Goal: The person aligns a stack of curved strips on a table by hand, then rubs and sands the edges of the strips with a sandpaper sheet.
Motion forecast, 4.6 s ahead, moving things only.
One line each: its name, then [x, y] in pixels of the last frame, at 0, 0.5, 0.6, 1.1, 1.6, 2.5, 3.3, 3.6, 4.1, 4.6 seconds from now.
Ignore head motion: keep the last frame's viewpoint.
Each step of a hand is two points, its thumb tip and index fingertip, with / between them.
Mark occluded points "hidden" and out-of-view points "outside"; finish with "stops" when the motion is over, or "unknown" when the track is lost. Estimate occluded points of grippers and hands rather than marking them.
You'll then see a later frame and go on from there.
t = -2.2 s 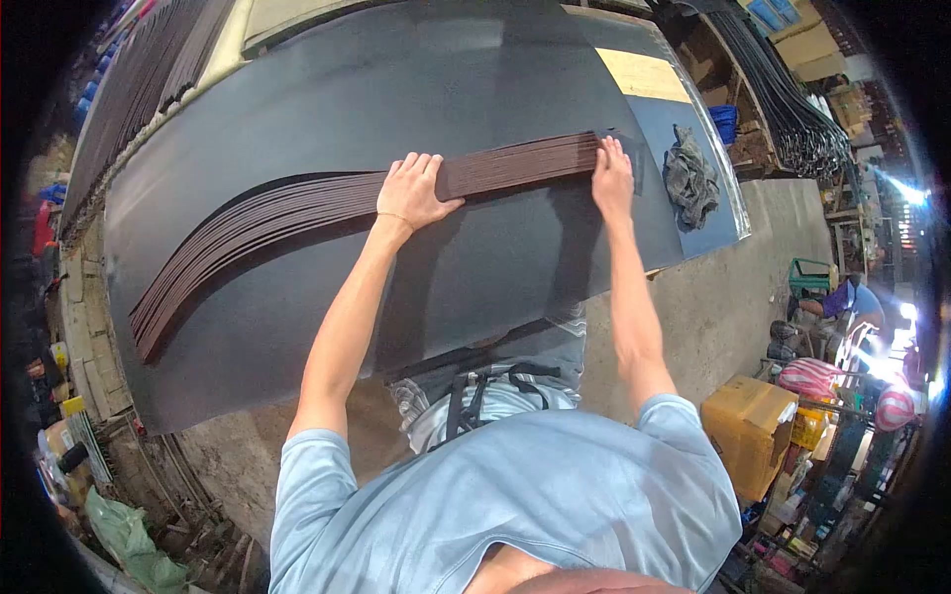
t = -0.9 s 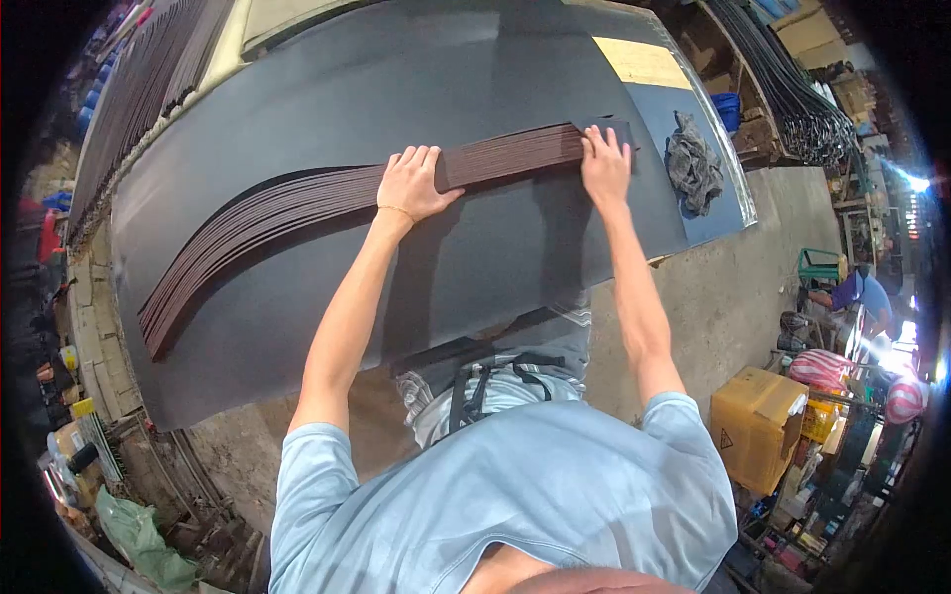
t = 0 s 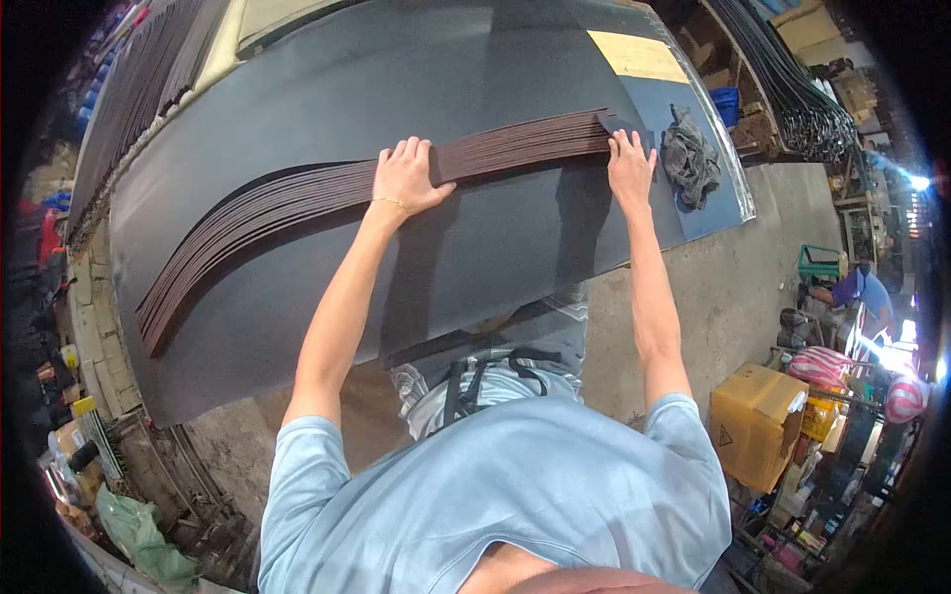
stack of long brown strips: [358, 181] [365, 178] [363, 178] [362, 180] [364, 180] [362, 181] [401, 173] [416, 174] [401, 173] [407, 169]
dark gray sandpaper sheet: [627, 143] [531, 152] [538, 149] [617, 139] [591, 142] [632, 153] [583, 202] stops
left hand: [450, 185]/[427, 146] [505, 169]/[480, 128] [504, 170]/[479, 130] [503, 169]/[480, 133] [503, 170]/[481, 134] [503, 168]/[478, 129] [494, 170]/[485, 123] [517, 171]/[493, 121] [555, 157]/[541, 108] [555, 155]/[551, 109]
right hand: [612, 141]/[617, 133] [508, 168]/[503, 146] [530, 167]/[522, 147] [606, 141]/[603, 130] [570, 139]/[566, 134] [619, 153]/[620, 140] [615, 145]/[628, 128] [612, 146]/[625, 126] [604, 141]/[614, 108] [594, 141]/[606, 98]

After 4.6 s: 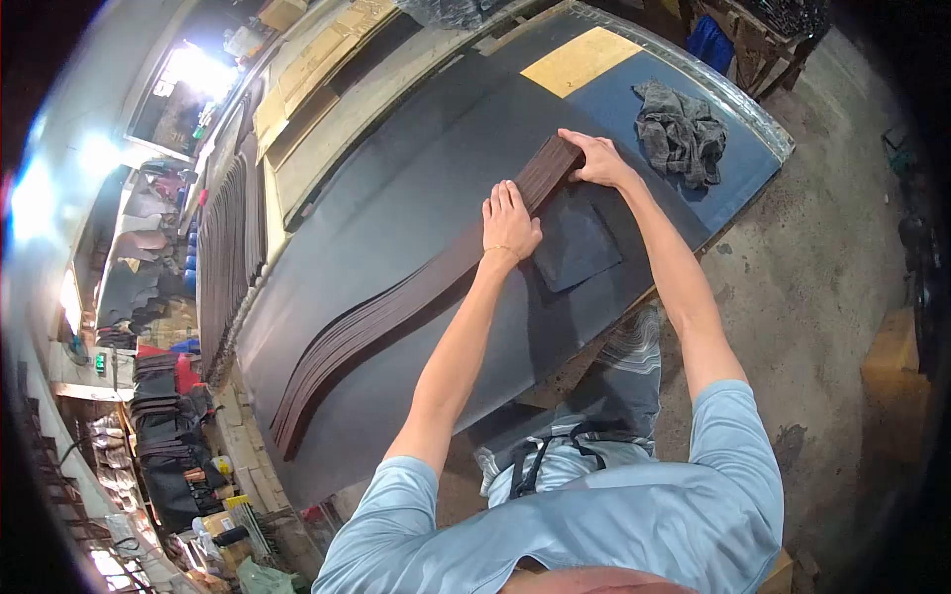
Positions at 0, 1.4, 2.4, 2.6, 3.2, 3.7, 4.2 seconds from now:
stack of long brown strips: [410, 294] [399, 299] [404, 296] [410, 293] [410, 293] [397, 300] [391, 301]
left hand: [534, 219]/[506, 180] [540, 236]/[513, 193] [437, 298]/[405, 268] [436, 299]/[406, 267] [437, 300]/[405, 268] [439, 298]/[407, 271] [434, 287]/[401, 262]
right hand: [571, 181]/[556, 132] [578, 219]/[540, 182] [579, 190]/[603, 127] [581, 191]/[610, 136] [577, 188]/[597, 139] [514, 238]/[504, 179] [507, 239]/[499, 192]

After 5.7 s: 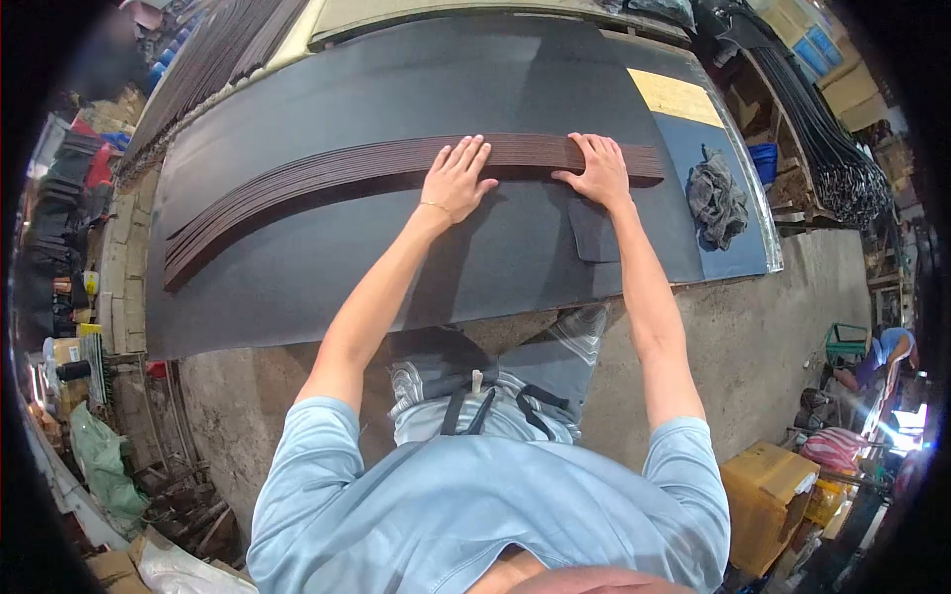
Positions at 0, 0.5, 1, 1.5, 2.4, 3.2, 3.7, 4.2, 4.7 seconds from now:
stack of long brown strips: [392, 159] [404, 158] [417, 155] [417, 155] [426, 154] [407, 158] stops
dark gray sandpaper sheet: [593, 230] [593, 230] [593, 230] [593, 230] [602, 234] [555, 156] [627, 162] [553, 156] [547, 151]
left hand: [495, 180]/[486, 143] [546, 169]/[532, 122] [554, 170]/[547, 133] [553, 174]/[549, 135] [539, 176]/[524, 124] [525, 170]/[520, 125] [538, 180]/[513, 115] stops
right hand: [553, 172]/[573, 134] [555, 174]/[574, 134] [581, 183]/[592, 146] [620, 181]/[629, 140] [589, 275]/[622, 222] [527, 170]/[542, 134] [605, 150]/[610, 140] [530, 158]/[532, 144] [531, 156]/[527, 142]

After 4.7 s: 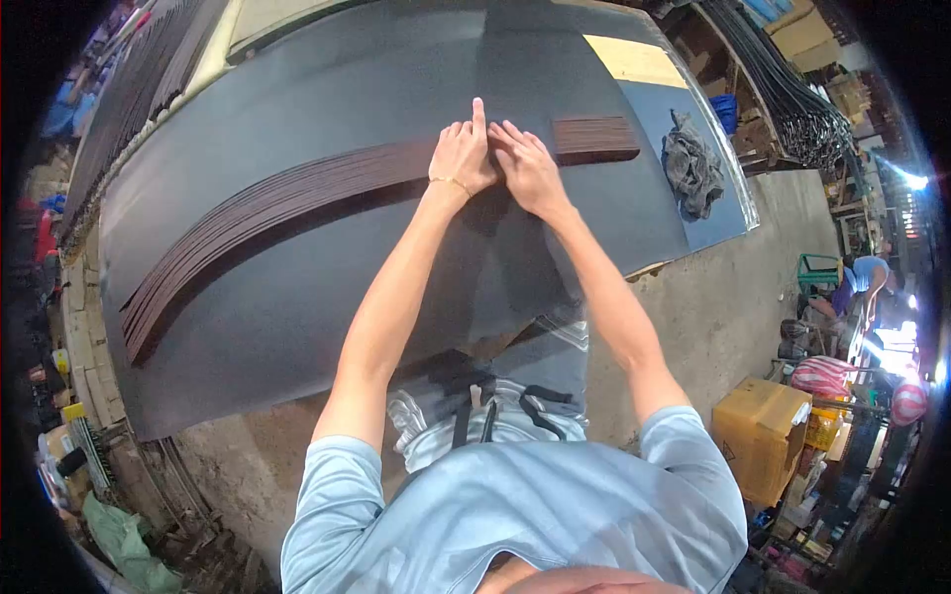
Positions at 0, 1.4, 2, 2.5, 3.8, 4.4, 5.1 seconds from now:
stack of long brown strips: [361, 171] [361, 172] [376, 185] [367, 190] [357, 175] [378, 169] [392, 167]
dark gray sandpaper sheet: [523, 147] [637, 155] [671, 253] stops
left hand: [500, 166]/[469, 98] [508, 174]/[474, 94] [505, 192]/[485, 144] [501, 206]/[488, 155] [476, 178]/[461, 139] [569, 181]/[564, 139] [570, 176]/[563, 137]
right hand: [499, 150]/[492, 133] [602, 140]/[598, 128] [609, 209]/[632, 156] [575, 195]/[580, 144] [570, 187]/[587, 139] [575, 181]/[589, 139] [621, 190]/[653, 149]

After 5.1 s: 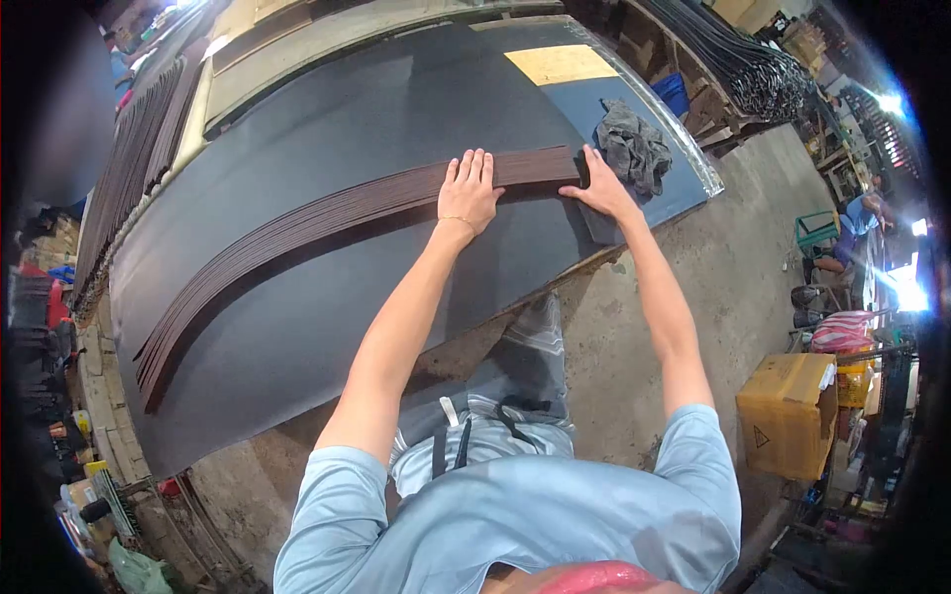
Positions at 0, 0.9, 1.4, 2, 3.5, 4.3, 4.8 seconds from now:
stack of long brown strips: [342, 211] [352, 207] [335, 212] [333, 214] [328, 213] [339, 210] [368, 202]
left hand: [500, 185]/[486, 151] [505, 190]/[493, 149] [502, 189]/[489, 150] [478, 199]/[449, 160] [503, 188]/[484, 147] [502, 189]/[487, 151] [534, 256]/[532, 235]
right hand: [556, 187]/[584, 140] [546, 181]/[569, 143] [515, 189]/[533, 141] [527, 185]/[548, 139] [514, 212]/[518, 153] [512, 189]/[518, 148] [514, 193]/[522, 148]

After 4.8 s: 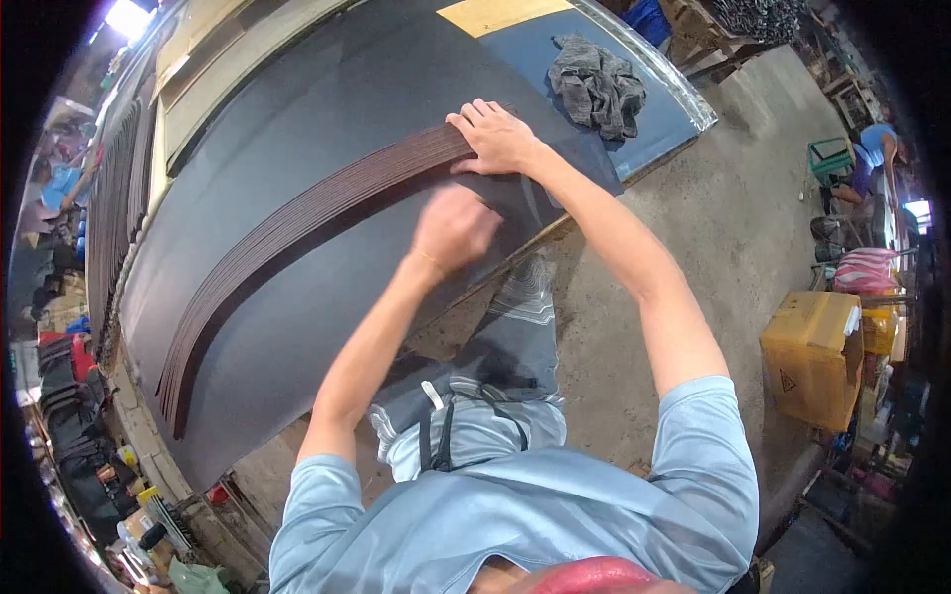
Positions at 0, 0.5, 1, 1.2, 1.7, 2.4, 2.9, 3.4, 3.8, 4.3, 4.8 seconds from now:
stack of long brown strips: [305, 214] [284, 229] [279, 234] [272, 239] [273, 237] [282, 231] [276, 236] [268, 241] [271, 239] [267, 244] [265, 245]
dark gray sandpaper sheet: [585, 171] [563, 198] [375, 286] [377, 299] [348, 196] [342, 211] [373, 195] [355, 202] [401, 170] stops
left hand: [489, 230]/[482, 209] [562, 239]/[559, 222] [346, 333]/[341, 341] [387, 334]/[371, 321] [351, 223]/[323, 182] [354, 195]/[331, 173] [373, 197]/[359, 180] [337, 217]/[327, 203] [390, 191]/[375, 168] [386, 204]/[376, 184] [375, 201]/[368, 180]
right hand: [457, 166]/[456, 114] [454, 167]/[448, 116] [457, 173]/[447, 112] [403, 201]/[392, 128] [389, 194]/[377, 138] [380, 198]/[374, 151] [379, 199]/[386, 145] [378, 201]/[382, 147] [388, 190]/[387, 141] stops

